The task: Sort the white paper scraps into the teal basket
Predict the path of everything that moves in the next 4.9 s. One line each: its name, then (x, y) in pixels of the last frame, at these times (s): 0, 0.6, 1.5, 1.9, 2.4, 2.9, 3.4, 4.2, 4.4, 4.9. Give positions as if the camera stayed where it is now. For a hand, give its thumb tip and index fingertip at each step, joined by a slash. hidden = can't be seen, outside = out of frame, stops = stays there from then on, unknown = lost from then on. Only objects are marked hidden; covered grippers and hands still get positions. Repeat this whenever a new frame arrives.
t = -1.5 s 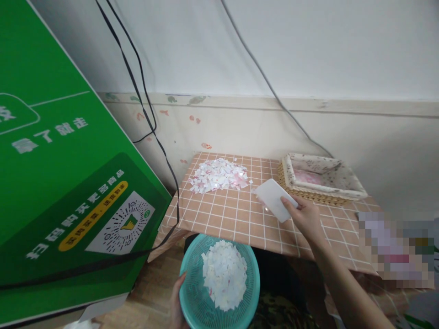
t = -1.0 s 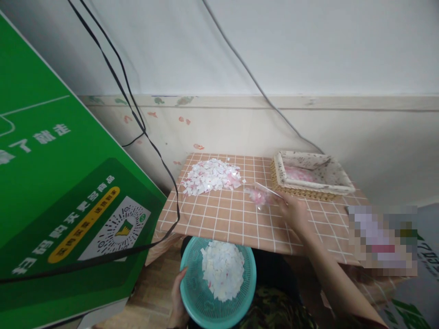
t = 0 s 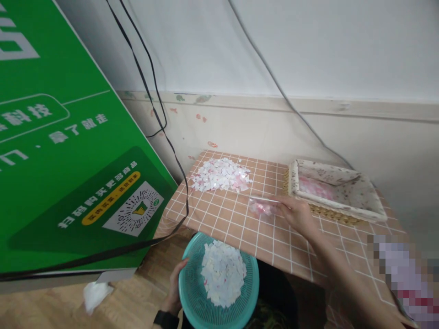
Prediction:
teal plastic basket: (219, 281) (212, 278) (205, 275) (206, 275) (206, 274) (205, 274) (205, 274) (197, 271) stops
white scraper card: (264, 200) (197, 181) (206, 183) (210, 186) (214, 199) (219, 201) (215, 206) (212, 217) (215, 211) (218, 208)
small clump of white paper scraps: hidden hidden (201, 194) (203, 199) (202, 205) (203, 205) (201, 211) (198, 218) stops
left hand: (189, 260)/(193, 258) (183, 260)/(190, 259) (176, 263)/(184, 261) (176, 263)/(183, 261) (177, 262)/(185, 261) (177, 262)/(183, 261) (176, 262)/(182, 260) (168, 256)/(175, 253) (167, 256)/(174, 254) (165, 252)/(173, 247)
right hand: (278, 203)/(270, 200) (203, 178)/(199, 175) (214, 180)/(211, 180) (218, 183)/(213, 181) (223, 196)/(219, 194) (229, 205)/(225, 201) (226, 205)/(222, 201) (226, 219)/(220, 215) (227, 215)/(222, 211) (229, 213)/(225, 209)

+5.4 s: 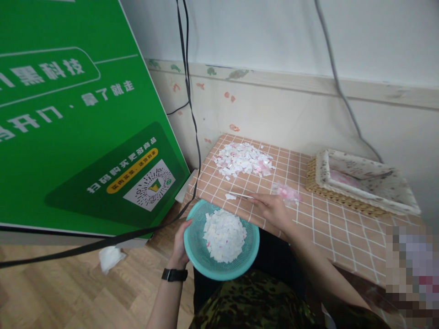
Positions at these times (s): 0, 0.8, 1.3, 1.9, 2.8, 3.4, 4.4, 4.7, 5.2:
white scraper card: (242, 196) (242, 173) (247, 172) (235, 173) (237, 174) (245, 180) (251, 181) (250, 190) (246, 193)
few small white paper scraps: hidden hidden (238, 182) (238, 182) (235, 185) (232, 190) (233, 191) (233, 192) (233, 197)
right hand: (254, 200)/(247, 196) (253, 174)/(248, 172) (259, 170)/(253, 170) (246, 170)/(241, 169) (247, 170)/(242, 171) (254, 176)/(248, 176) (263, 180)/(258, 177) (263, 192)/(256, 189) (259, 200)/(253, 196)

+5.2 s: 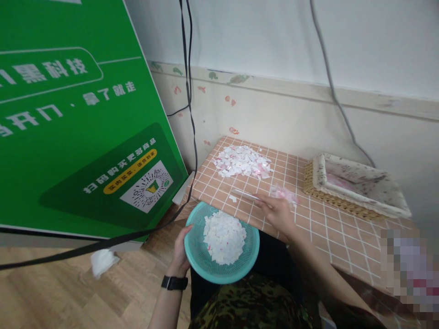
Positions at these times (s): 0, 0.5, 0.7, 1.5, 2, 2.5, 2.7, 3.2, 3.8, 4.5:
white scraper card: (246, 195) (240, 214) (250, 186) (236, 177) (230, 177) (228, 171) (224, 170) (224, 172) (217, 166) (229, 177)
right hand: (259, 202)/(253, 198) (255, 216)/(248, 211) (260, 192)/(256, 188) (246, 178)/(242, 175) (241, 178)/(236, 175) (239, 173)/(235, 169) (234, 173)/(230, 170) (234, 171)/(229, 169) (228, 166)/(223, 163) (240, 176)/(236, 174)

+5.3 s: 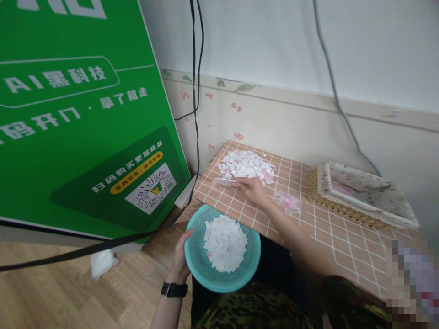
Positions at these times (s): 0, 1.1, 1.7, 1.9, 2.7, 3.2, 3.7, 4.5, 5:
teal plastic basket: (223, 249) (225, 250) (228, 253) (228, 254) (237, 265) (237, 260) (237, 261) (242, 271) (248, 271)
white scraper card: (226, 182) (219, 190) (279, 201) (288, 199) (294, 198) (288, 196) (279, 185) stops
left hand: (195, 232)/(201, 230) (198, 232)/(204, 230) (202, 234)/(207, 233) (203, 235)/(206, 234) (213, 240)/(217, 238) (211, 241)/(214, 240) (212, 241)/(216, 239) (215, 251)/(220, 249) (220, 252)/(225, 251)
right hand: (237, 184)/(231, 182) (225, 193)/(223, 190) (286, 201)/(285, 200) (297, 201)/(296, 198) (303, 199)/(300, 195) (296, 196)/(296, 192) (287, 186)/(287, 180) (289, 187)/(285, 180) (287, 187)/(283, 180)

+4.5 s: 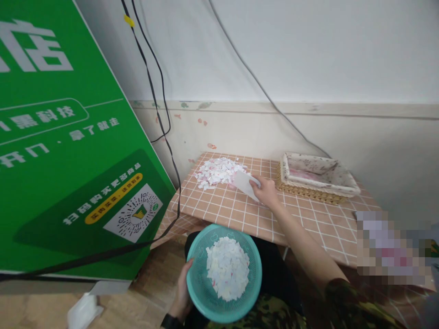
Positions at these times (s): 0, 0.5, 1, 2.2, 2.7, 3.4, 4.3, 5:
teal plastic basket: (224, 273) (230, 271) (227, 266) (217, 264) stops
white scraper card: (246, 185) (245, 183) (236, 184) (233, 185) (226, 184) (230, 191) (254, 190) (225, 197)
left hand: (195, 259)/(201, 256) (200, 258)/(206, 257) (199, 257)/(203, 255) (190, 259)/(194, 257) stops
right hand: (253, 180)/(251, 175) (251, 180)/(249, 175) (243, 182)/(240, 177) (240, 183)/(238, 179) (235, 182)/(233, 182) (238, 194)/(234, 191) (259, 198)/(258, 192) (230, 213)/(225, 201)

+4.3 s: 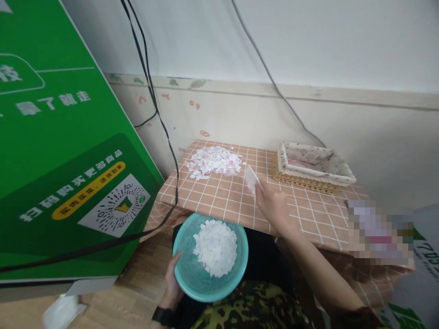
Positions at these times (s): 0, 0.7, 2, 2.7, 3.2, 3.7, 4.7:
white scraper card: (252, 180) (221, 188) (237, 174) (244, 175) (231, 174) (237, 170) (236, 170)
right hand: (258, 189)/(256, 182) (226, 204)/(220, 192) (242, 173)/(238, 173) (248, 173)/(245, 172) (237, 172)/(238, 178) (242, 169)/(241, 174) (243, 168)/(240, 168)

